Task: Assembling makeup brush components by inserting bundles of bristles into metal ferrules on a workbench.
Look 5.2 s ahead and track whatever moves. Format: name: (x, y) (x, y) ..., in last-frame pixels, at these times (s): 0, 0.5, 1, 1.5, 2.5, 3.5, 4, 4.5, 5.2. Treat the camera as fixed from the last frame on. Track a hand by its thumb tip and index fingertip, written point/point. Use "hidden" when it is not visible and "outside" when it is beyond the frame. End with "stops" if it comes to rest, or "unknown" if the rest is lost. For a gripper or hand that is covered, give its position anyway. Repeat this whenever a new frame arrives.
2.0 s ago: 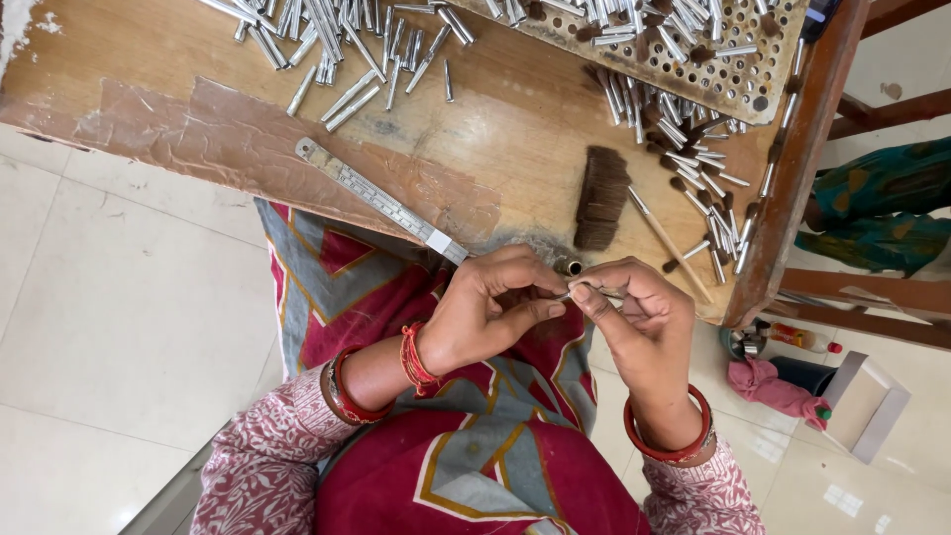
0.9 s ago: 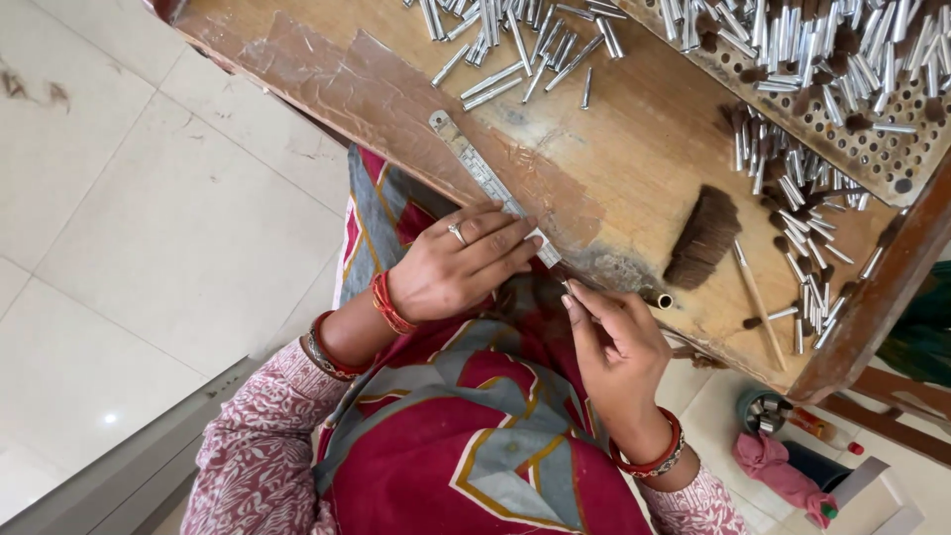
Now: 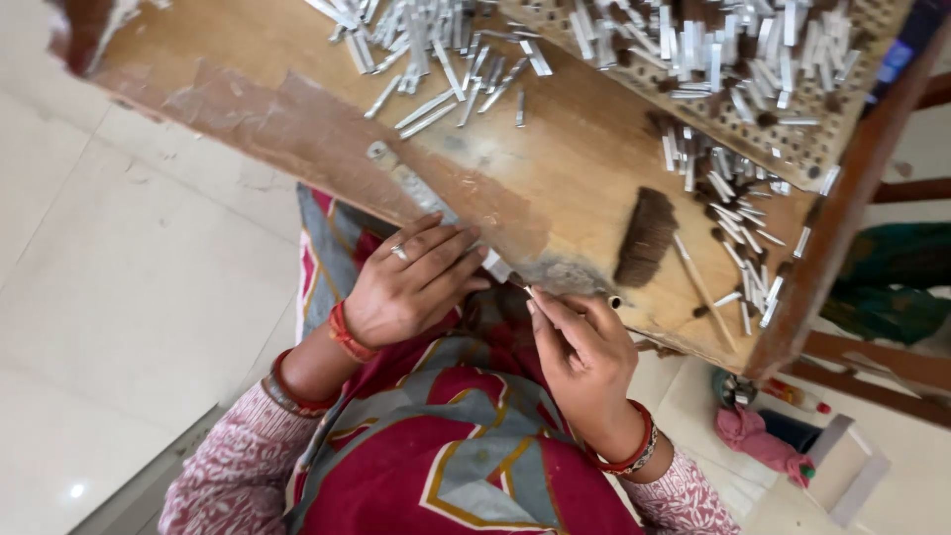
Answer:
silver ferrule with brown bristle tip: (528, 288) (751, 245) stops
small tuft of brown bristles: hidden hidden hidden (638, 313) (628, 315) (613, 351) (625, 328) (618, 308) hidden
left hand: (479, 287)/(487, 254) (633, 262)/(670, 210) (632, 284)/(675, 237) (623, 282)/(684, 224) (610, 262)/(629, 209) (605, 354)/(607, 358) (603, 325)/(607, 280) (594, 313)/(617, 297) (601, 321)/(623, 276)
right hand: (538, 307)/(540, 286) (681, 322)/(667, 295) (659, 336)/(639, 307) (640, 329)/(642, 317) (629, 331)/(631, 312) (605, 366)/(623, 343) (638, 333)/(642, 323) (620, 324)/(628, 306) (616, 335)/(646, 301)

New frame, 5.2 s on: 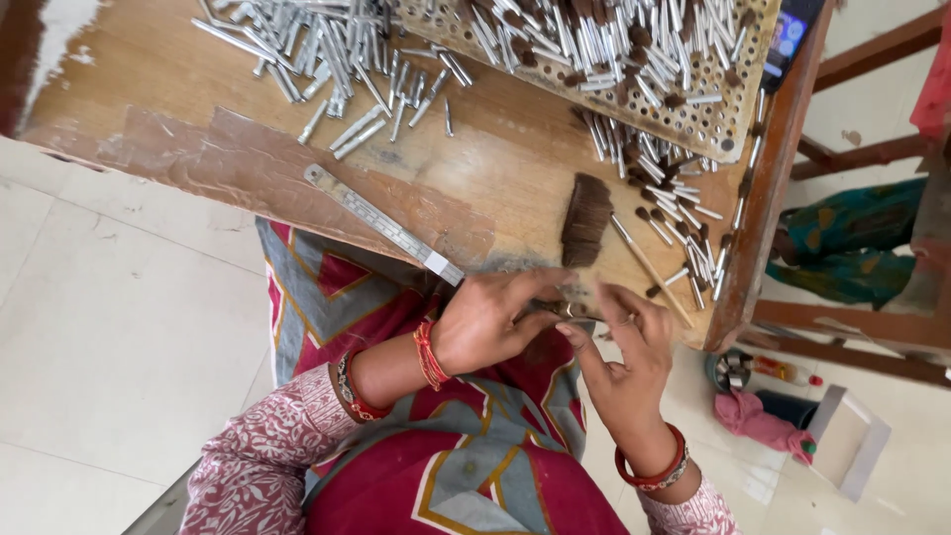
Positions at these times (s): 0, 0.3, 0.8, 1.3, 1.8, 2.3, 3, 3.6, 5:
small tuft of brown bristles: hidden hidden hidden hidden hidden hidden (569, 300) (572, 325) (549, 344)
left hand: (552, 317)/(565, 271) (533, 264)/(542, 234) (457, 141)/(464, 131) (557, 319)/(547, 291) (564, 315)/(552, 282) (565, 316)/(552, 284) (551, 310)/(554, 289) (552, 330)/(556, 322) (543, 351)/(543, 350)
right hand: (567, 329)/(590, 292) (577, 306)/(583, 287) (571, 307)/(578, 285) (564, 308)/(566, 284) (571, 315)/(568, 286) (570, 314)/(567, 287) (563, 311)/(567, 285) (590, 325)/(588, 313) (560, 360)/(562, 340)

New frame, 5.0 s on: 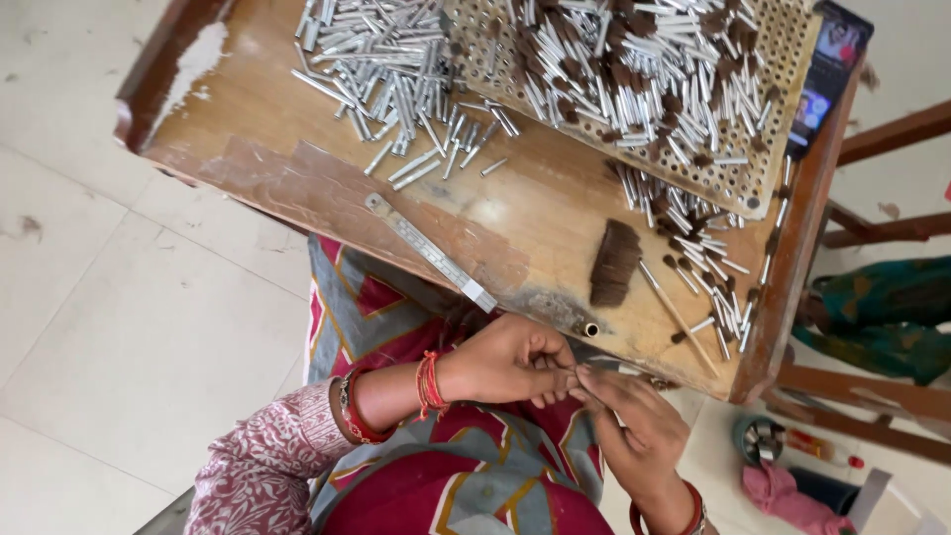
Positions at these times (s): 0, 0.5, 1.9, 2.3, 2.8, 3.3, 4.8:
short silver metal ferrule: (495, 165) hidden (581, 361) (583, 353) (580, 352) (587, 359) (570, 302)
small tuft of brown bristles: (574, 376) (584, 370) (586, 370) (585, 362) (591, 363) (594, 369) (583, 321)
left hand: (567, 382)/(567, 382) (501, 179)/(501, 167) (563, 349)/(566, 347) (563, 342)/(564, 338) (565, 347)/(565, 333) (569, 354)/(572, 348) (564, 306)/(566, 300)
right hand: (583, 393)/(587, 372) (591, 379)/(590, 361) (593, 374)/(599, 360) (589, 371)/(596, 345) (589, 385)/(613, 342) (597, 378)/(603, 354) (666, 324)/(691, 291)

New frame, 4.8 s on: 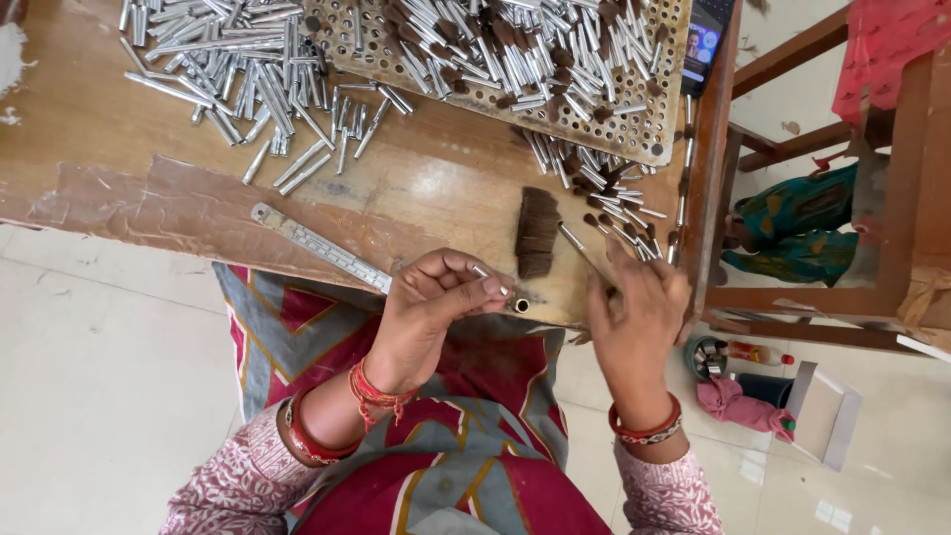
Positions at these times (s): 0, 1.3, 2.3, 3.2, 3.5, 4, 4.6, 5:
short silver metal ferrule: (489, 279) (476, 254) (522, 323) (524, 348) (526, 353) (526, 351) (510, 343) (487, 329)
small tuft of brown bristles: (508, 294) (489, 247) (512, 322) (513, 348) (515, 352) (517, 352) (499, 346) (489, 333)
wooden stick with metal tip: (600, 272) (587, 303) (601, 263) stops
left hand: (486, 283)/(488, 276) (480, 274)/(483, 251) (516, 337)/(513, 323) (518, 358)/(518, 345) (515, 360)/(524, 345) (512, 361)/(521, 347) (498, 355)/(504, 340) (479, 357)/(464, 330)
right hand: (593, 276)/(610, 240) (585, 303)/(585, 283) (527, 321)/(533, 314) (532, 350)/(539, 340) (536, 354)/(541, 346) (532, 356)/(539, 346) (523, 340)/(526, 330) (492, 342)/(494, 334)

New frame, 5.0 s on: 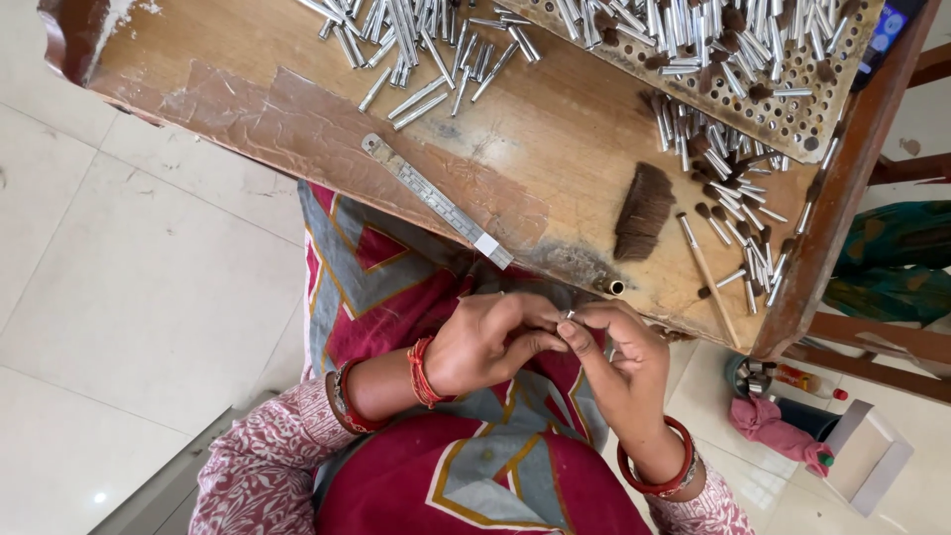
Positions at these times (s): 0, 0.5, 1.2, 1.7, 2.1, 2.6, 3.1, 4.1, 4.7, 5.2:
short silver metal ferrule: (569, 317) (558, 312) (556, 310) (572, 333) (578, 342) (579, 342) (558, 330) (519, 282) stops
small tuft of brown bristles: (572, 321) (560, 300) (569, 300) (562, 332) (566, 339) (568, 341) (548, 317) (507, 270) stops
left hand: (555, 343)/(548, 313) (552, 332)/(545, 306) (547, 322)/(558, 308) (563, 346)/(562, 338) (566, 350)/(571, 341) (565, 352)/(575, 341) (549, 344)/(556, 334) (470, 242)/(472, 218) (472, 243)/(474, 220) (480, 247)/(481, 224)
right hand: (570, 331)/(573, 323) (558, 337)/(584, 315) (592, 324)/(590, 304) (578, 334)/(578, 327) (587, 340)/(592, 335) (589, 342)/(594, 335) (570, 330)/(573, 316) (526, 294)/(524, 279) (517, 293)/(516, 280) (523, 295)/(525, 277)

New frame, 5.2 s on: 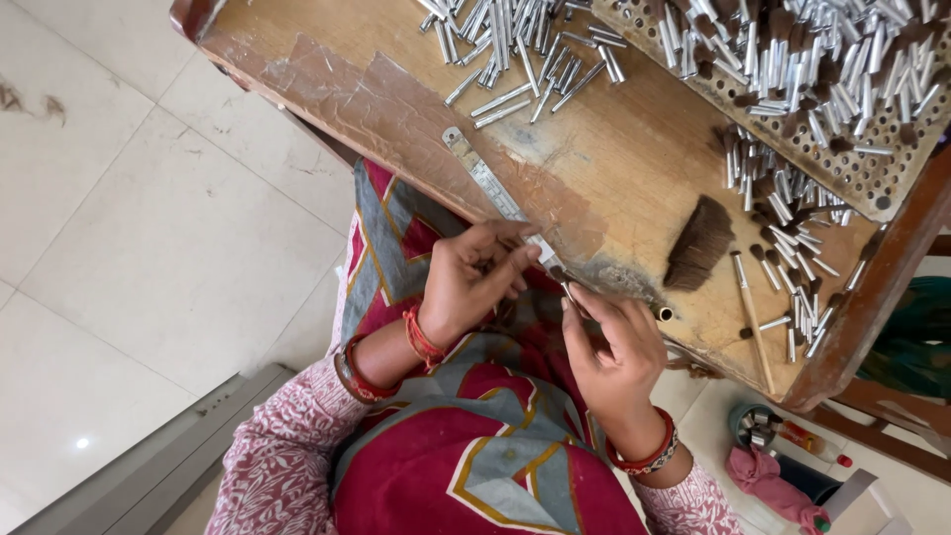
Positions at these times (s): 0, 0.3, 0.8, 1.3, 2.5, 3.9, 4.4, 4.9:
short silver metal ferrule: (568, 290) (578, 303) (578, 325) (587, 336) (566, 299) (802, 338) hidden hidden
small tuft of brown bristles: (559, 275) (574, 291) (591, 318) (579, 336) (558, 286) hidden hidden hidden
left hand: (533, 253)/(536, 231) (570, 313)/(574, 297) (575, 341)/(579, 324) (577, 348)/(582, 336) (532, 255)/(535, 242) (636, 273)/(640, 240) (677, 288)/(709, 264) (678, 307)/(755, 240)
right hand: (568, 305)/(576, 288) (578, 323)/(602, 324) (603, 327)/(604, 304) (599, 334)/(601, 329) (571, 314)/(576, 298) (776, 303)/(800, 286) (707, 360)/(690, 319) (684, 347)/(692, 332)

